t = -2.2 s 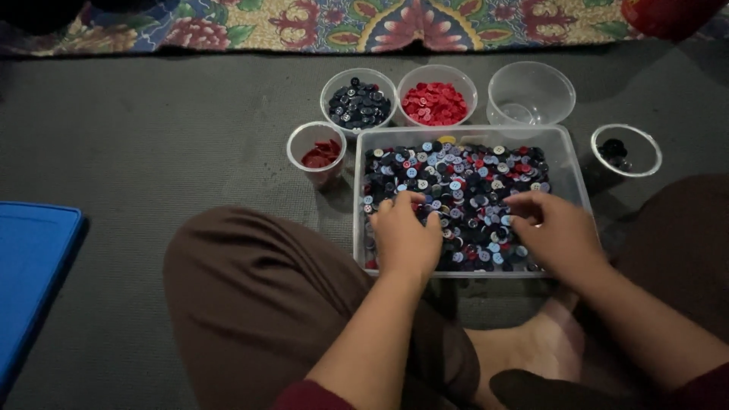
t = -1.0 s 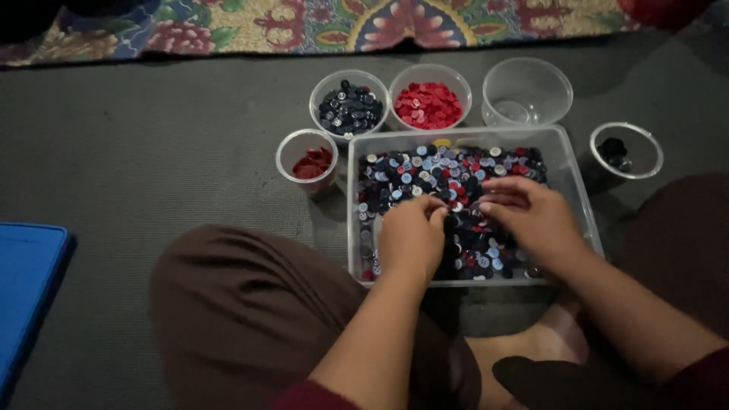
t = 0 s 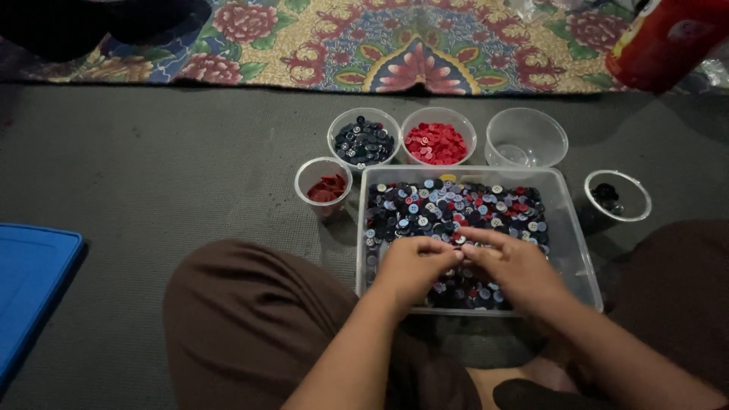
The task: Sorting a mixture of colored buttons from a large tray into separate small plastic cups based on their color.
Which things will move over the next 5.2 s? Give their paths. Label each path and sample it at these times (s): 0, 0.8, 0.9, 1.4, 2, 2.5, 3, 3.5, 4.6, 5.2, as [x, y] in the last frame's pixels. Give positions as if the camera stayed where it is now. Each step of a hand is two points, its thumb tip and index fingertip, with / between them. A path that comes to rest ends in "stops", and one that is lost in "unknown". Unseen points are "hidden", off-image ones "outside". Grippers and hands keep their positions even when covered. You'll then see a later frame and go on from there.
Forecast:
handful of mixed buttons: hidden hidden hidden [459, 240] [421, 210] hidden hidden hidden hidden hidden
left hand: [459, 259]/[452, 254] [436, 283]/[416, 249] [444, 291]/[413, 255] [451, 251]/[442, 231] [411, 218]/[408, 198] [435, 285]/[417, 274] [420, 251]/[415, 240] [430, 224]/[424, 220] [439, 214]/[437, 214] [430, 244]/[428, 241]
right hand: [470, 252]/[465, 229] [494, 282]/[502, 259] [485, 287]/[494, 267] [476, 239]/[474, 220] [429, 252]/[420, 213] [511, 241]/[503, 219] [443, 263]/[422, 243] [498, 251]/[486, 241] [483, 221]/[480, 211] [459, 221]/[461, 208]

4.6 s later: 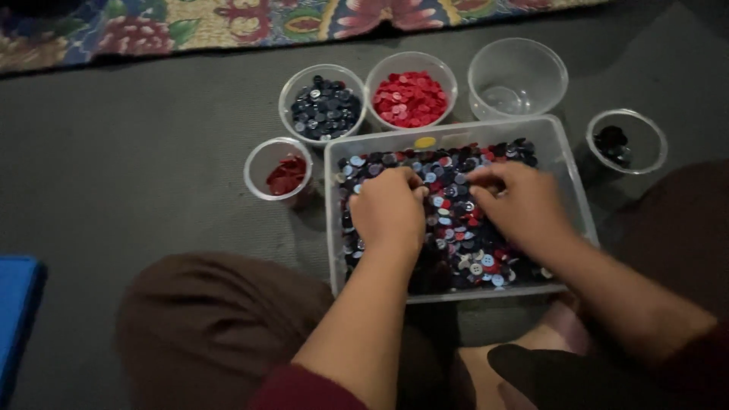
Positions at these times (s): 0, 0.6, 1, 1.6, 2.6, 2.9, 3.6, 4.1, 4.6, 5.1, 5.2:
dark button: hidden [442, 185] [460, 188] [468, 203] hidden hidden hidden hidden hidden hidden hidden
left hand: [423, 195]/[421, 194] [413, 236]/[411, 232] [417, 243]/[412, 237] [329, 95]/[308, 82] [430, 271]/[378, 214] [431, 284]/[391, 242] [396, 220]/[387, 205] [404, 246]/[401, 232] [438, 238]/[422, 215] [427, 233]/[421, 226] [427, 238]/[423, 230]
right hand: [475, 197]/[471, 185] [448, 197]/[449, 180] [462, 203]/[460, 192] [473, 207]/[470, 199] [467, 230]/[466, 215] [494, 262]/[507, 235] [510, 219]/[498, 199] [496, 234]/[491, 222] [470, 229]/[465, 213] [458, 231]/[455, 218] [461, 237]/[460, 222]

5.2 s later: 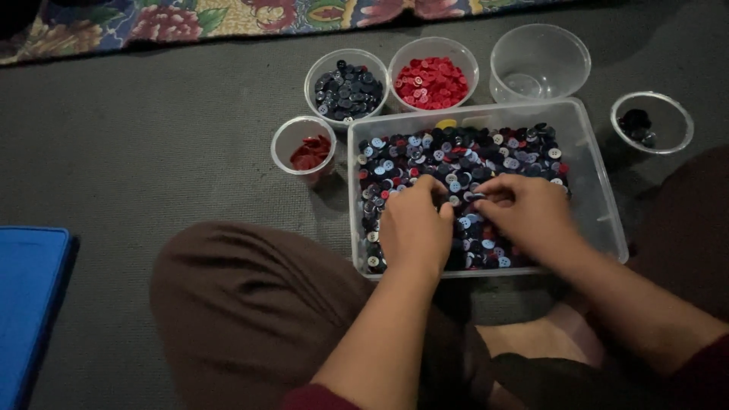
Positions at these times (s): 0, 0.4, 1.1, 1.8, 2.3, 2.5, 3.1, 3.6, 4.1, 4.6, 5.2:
navy button: hidden [451, 201] [433, 196] hidden hidden hidden hidden hidden hidden hidden hidden
navy button: hidden hidden hidden hidden hidden hidden [440, 169] [346, 97] hidden hidden hidden
left hand: [445, 212]/[440, 205] [450, 212]/[440, 200] [429, 202]/[434, 200] [382, 104]/[379, 99] [427, 198]/[421, 189] [434, 195]/[418, 175] [437, 181]/[434, 176] [359, 103]/[344, 96] [412, 217]/[404, 198] [428, 245]/[402, 205] [413, 234]/[412, 193]
right hand: [477, 215]/[476, 201] [496, 201]/[496, 190] [492, 207]/[484, 204] [465, 198]/[465, 181] [469, 205]/[466, 192] [484, 204]/[488, 193] [490, 197]/[491, 188] [469, 217]/[475, 207] [459, 185]/[453, 186] [441, 196]/[444, 170] [525, 214]/[517, 201]

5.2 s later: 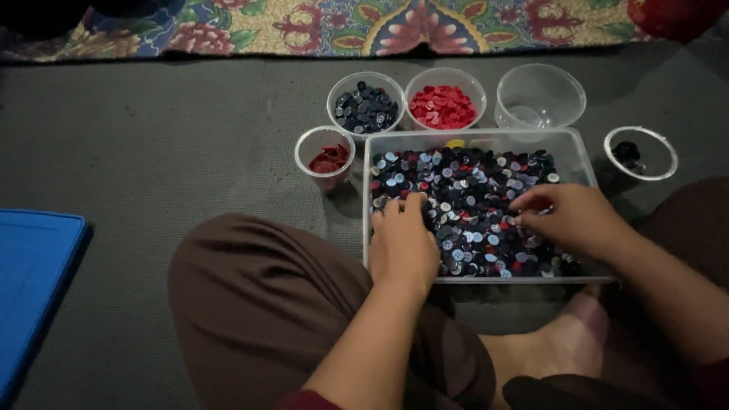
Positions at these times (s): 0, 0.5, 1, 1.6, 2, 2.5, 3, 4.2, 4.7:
navy button: hidden hidden [473, 194] [471, 200] [462, 210] [457, 205] hidden hidden hidden
left hand: [421, 238]/[421, 200] [430, 230]/[422, 210] [431, 222]/[424, 207] [468, 211]/[465, 198] [458, 221]/[455, 211] [459, 215]/[450, 212] [434, 182]/[431, 183] [443, 198]/[436, 185] [447, 193]/[445, 186]
right hand: [525, 225]/[517, 214] [462, 219]/[461, 192] [484, 205]/[482, 194] [481, 206]/[471, 197] [476, 221]/[473, 185] [469, 231]/[468, 188] [476, 225]/[471, 204] [469, 207]/[470, 199] [503, 197]/[501, 189]

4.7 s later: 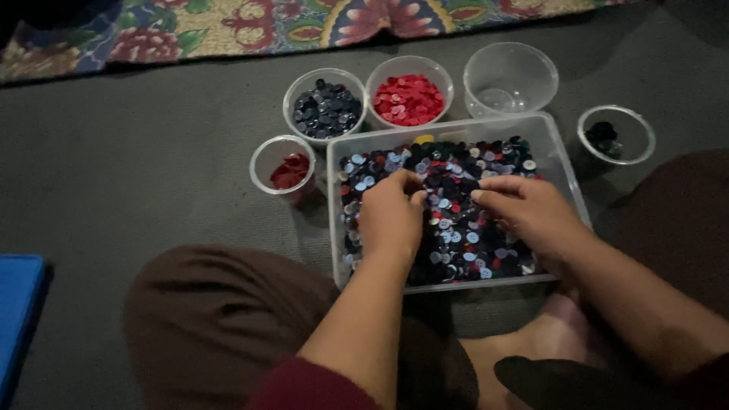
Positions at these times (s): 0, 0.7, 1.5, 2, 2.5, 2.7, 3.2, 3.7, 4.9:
dark button: [474, 187] [441, 205] hidden hidden hidden hidden hidden hidden hidden
handful of mixed buttons: hidden hidden hidden hidden hidden hidden [466, 247] [498, 185] hidden
left hand: [422, 198]/[420, 190] [422, 213]/[417, 208] [387, 211]/[382, 204] [410, 242]/[388, 212] [422, 259]/[393, 225] [428, 267]/[399, 231] [450, 262]/[409, 236] [405, 201]/[393, 183] [430, 216]/[425, 205]
right hand: [480, 198]/[479, 188] [450, 214]/[449, 206] [378, 120]/[381, 122] [476, 205]/[460, 192] [419, 250]/[407, 226] [469, 225]/[464, 202] [458, 226]/[466, 245] [508, 178]/[500, 195] [469, 204]/[472, 188]

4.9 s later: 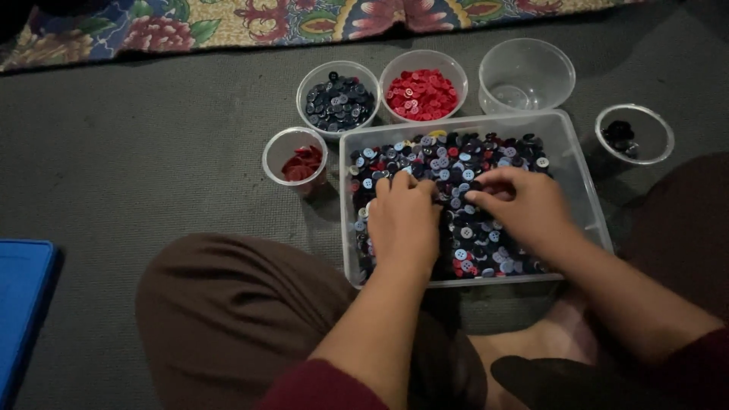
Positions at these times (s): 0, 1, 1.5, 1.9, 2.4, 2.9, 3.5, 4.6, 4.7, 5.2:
navy button: hidden [452, 214] [386, 181] hidden hidden hidden hidden hidden hidden hidden
left hand: [436, 212]/[431, 201] [448, 229]/[446, 208] [385, 171]/[393, 183] [397, 151]/[377, 132] [459, 273]/[409, 235] [424, 191]/[395, 162] [437, 206]/[430, 190] [455, 188]/[444, 188] [452, 200]/[440, 202] [458, 222]/[445, 230]
right hand: [475, 201]/[479, 185] [464, 223]/[456, 211] [453, 236]/[442, 214] [481, 214]/[483, 188] [479, 270]/[497, 241] [508, 192]/[501, 169] [500, 207]/[498, 191] [479, 192]/[477, 183] [484, 192]/[476, 187] [477, 208]/[463, 202]

